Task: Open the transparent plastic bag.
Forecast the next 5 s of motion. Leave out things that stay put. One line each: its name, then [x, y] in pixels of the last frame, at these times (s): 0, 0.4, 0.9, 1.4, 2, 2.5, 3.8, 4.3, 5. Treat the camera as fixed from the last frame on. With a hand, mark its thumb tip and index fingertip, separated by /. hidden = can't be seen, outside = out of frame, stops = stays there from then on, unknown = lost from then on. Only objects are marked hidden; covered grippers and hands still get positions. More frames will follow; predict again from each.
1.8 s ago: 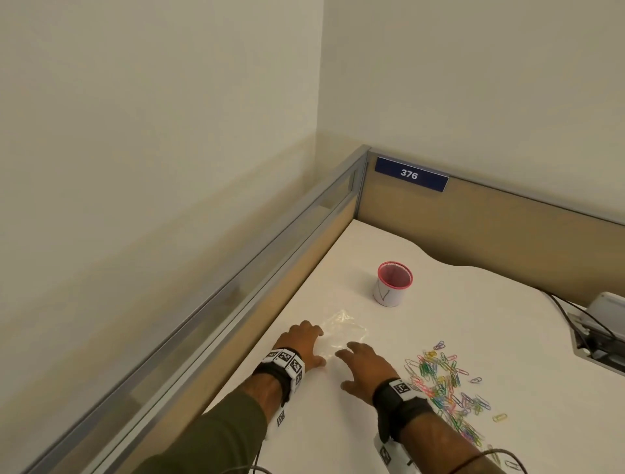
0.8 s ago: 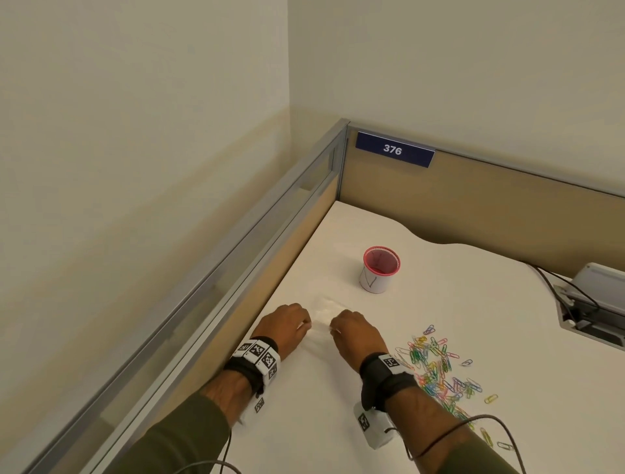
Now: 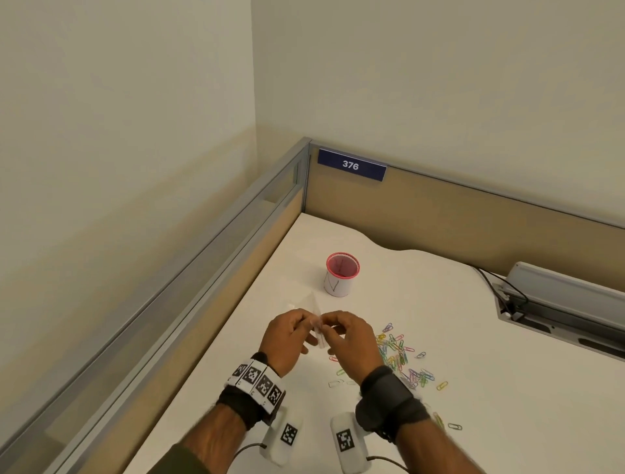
transparent plastic bag: [311, 316] [309, 312] [307, 316] [317, 317] [317, 315] [324, 316] [323, 317] [319, 320] [326, 319]
left hand: [315, 315]/[319, 325] [322, 324]/[322, 328] [319, 327]/[315, 331] [313, 322]/[317, 324] [320, 320]/[322, 326] [327, 322]/[328, 329] [323, 323]/[325, 327] [324, 325]/[323, 332] [326, 329]/[325, 334]
right hand: [321, 322]/[319, 321] [320, 331]/[318, 325] [313, 339]/[318, 333] [318, 332]/[323, 331] [330, 324]/[329, 331] [330, 330]/[335, 338] [332, 325]/[334, 330] [332, 331]/[338, 339] [340, 329]/[344, 336]

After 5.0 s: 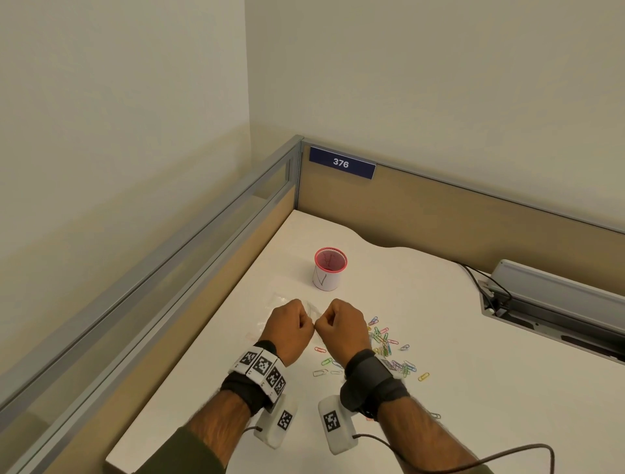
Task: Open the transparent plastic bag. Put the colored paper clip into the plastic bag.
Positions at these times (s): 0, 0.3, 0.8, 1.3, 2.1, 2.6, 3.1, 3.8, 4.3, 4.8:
transparent plastic bag: [309, 309] [317, 311] [317, 316] [306, 315] [298, 313] [297, 310] [298, 312] [291, 308] [288, 316] [284, 315]
pile of colored paper clips: [384, 350] [384, 350] [384, 350] [384, 350] [384, 350] [384, 350] [384, 350] [384, 350] [376, 361] [375, 364]
left hand: [307, 318]/[306, 323] [307, 320]/[301, 324] [329, 356]/[310, 288] [317, 330]/[308, 296] [316, 333]/[300, 279] [306, 323]/[297, 296] [318, 328]/[304, 298] [302, 319]/[289, 291] [301, 328]/[286, 295] [297, 329]/[283, 294]
right hand: [321, 318]/[325, 323] [338, 307]/[339, 313] [326, 311]/[321, 312] [316, 301]/[320, 296] [300, 314]/[294, 308] [304, 306]/[301, 305] [298, 303]/[294, 303] [400, 314]/[394, 306] [395, 373]/[395, 371] [400, 382]/[398, 381]

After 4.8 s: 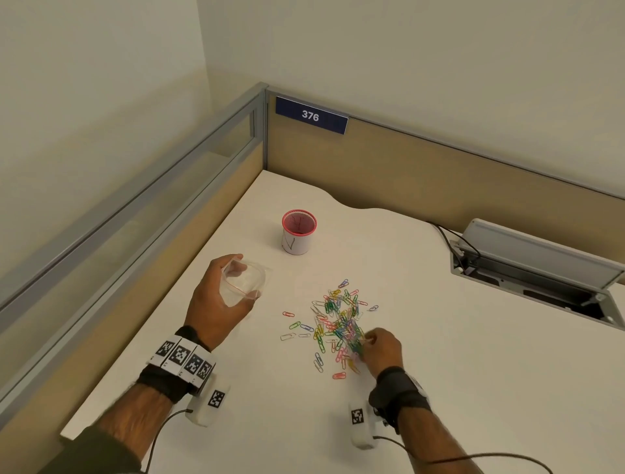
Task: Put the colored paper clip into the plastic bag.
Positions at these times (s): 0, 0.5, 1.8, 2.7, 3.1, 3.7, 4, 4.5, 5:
transparent plastic bag: [241, 282] [247, 281] [284, 278] [239, 275] [247, 279] [255, 278] [256, 275] [270, 273] [277, 275]
pile of colored paper clips: [337, 327] [331, 319] [316, 326] [331, 324] [332, 328] [324, 328] [327, 325] [323, 320] [323, 320]
small bunch of paper clips: hidden hidden hidden hidden hidden hidden hidden [348, 287] [275, 260]
left hand: [256, 296]/[239, 260] [260, 295]/[243, 260] [301, 289]/[291, 260] [255, 287]/[238, 261] [262, 291]/[245, 265] [268, 289]/[253, 262] [268, 286]/[253, 260] [279, 286]/[266, 260] [293, 284]/[279, 257]
right hand: [367, 342]/[365, 341] [337, 338]/[339, 322] [288, 267]/[285, 266] [364, 315]/[358, 308] [352, 304]/[342, 283] [331, 324]/[328, 310] [346, 310]/[343, 310] [348, 289]/[352, 289] [275, 258]/[279, 252]

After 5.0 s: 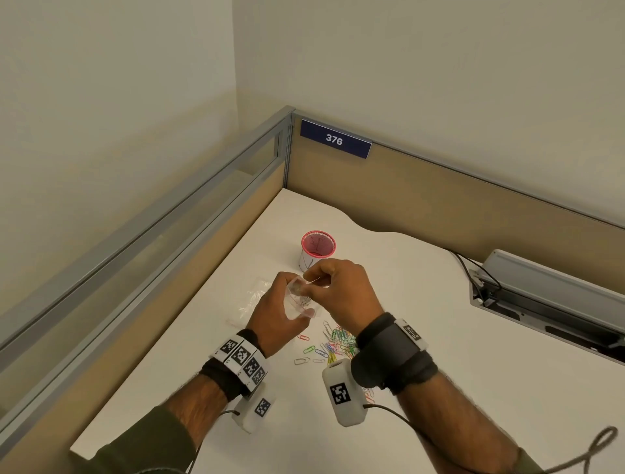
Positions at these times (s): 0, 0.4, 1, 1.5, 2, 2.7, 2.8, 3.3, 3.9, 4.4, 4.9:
transparent plastic bag: [298, 300] [293, 300] [274, 298] [278, 297] [274, 307] [277, 338] [283, 335] [296, 323] [317, 316] [304, 316] [271, 310]
pile of colored paper clips: [338, 348] [338, 348] [338, 348] [338, 348] [346, 362] [347, 365] [345, 364] [346, 361] [355, 362] [355, 362] [337, 358]
left hand: [314, 310]/[301, 282] [301, 310]/[290, 285] [286, 308]/[273, 280] [290, 310]/[277, 280] [286, 319]/[272, 289] [292, 349]/[274, 317] [297, 345]/[279, 314] [308, 334]/[294, 305] [326, 328]/[314, 299] [315, 325]/[302, 297] [284, 320]/[268, 292]
right hand: [300, 284]/[303, 278] [371, 295]/[367, 293] [399, 373]/[402, 363] [381, 367]/[376, 361] [371, 359]/[367, 346] [347, 371]/[347, 347] [349, 358]/[345, 347] [365, 346]/[360, 350] [342, 289]/[340, 288] [365, 290]/[360, 287] [344, 339]/[334, 331]

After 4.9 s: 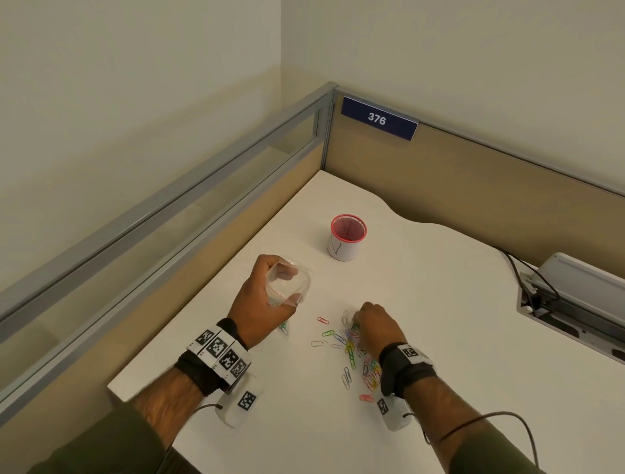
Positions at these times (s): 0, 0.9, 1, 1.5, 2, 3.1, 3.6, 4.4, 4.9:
transparent plastic bag: [287, 287] [288, 289] [290, 290] [300, 292] [312, 293] [298, 295] [289, 294] [288, 292] [295, 295]
pile of colored paper clips: [353, 346] [365, 355] [365, 355] [356, 350] [363, 355] [361, 353] [358, 347] [356, 343] [352, 343]
left hand: [299, 299]/[286, 269] [300, 301]/[287, 270] [302, 302]/[289, 271] [312, 305]/[299, 274] [323, 304]/[311, 274] [309, 307]/[298, 276] [302, 308]/[289, 275] [300, 305]/[286, 273] [306, 306]/[295, 275]
right hand: [364, 328]/[356, 319] [365, 334]/[369, 319] [360, 346]/[367, 320] [372, 329]/[367, 331] [383, 285]/[382, 284] [384, 354]/[378, 346] [364, 381]/[381, 363] [361, 367]/[376, 361] [370, 339]/[367, 339]

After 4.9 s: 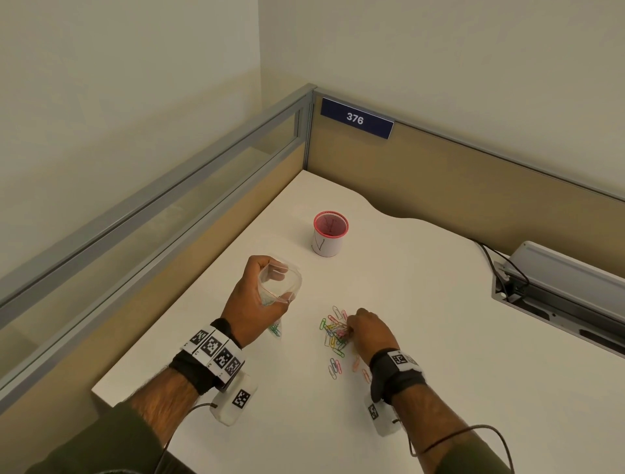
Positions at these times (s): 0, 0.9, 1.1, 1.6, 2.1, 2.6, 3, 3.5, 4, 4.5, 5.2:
transparent plastic bag: [279, 287] [309, 287] [305, 288] [286, 285] [284, 284] [289, 288] [289, 286] [305, 292] [291, 290] stops
left hand: [290, 297]/[279, 268] [321, 297]/[309, 267] [319, 296]/[308, 267] [294, 296]/[285, 268] [293, 295]/[283, 265] [299, 298]/[289, 269] [298, 297]/[290, 268] [318, 301]/[309, 272] [300, 301]/[290, 271] stops
right hand: [355, 330]/[351, 330] [318, 263]/[314, 261] [311, 273]/[306, 272] [368, 333]/[362, 325] [339, 341]/[341, 331] [356, 338]/[352, 335] [365, 319]/[362, 320] [311, 267]/[306, 266] [359, 328]/[368, 317] [352, 337]/[351, 335] [349, 334]/[345, 335]

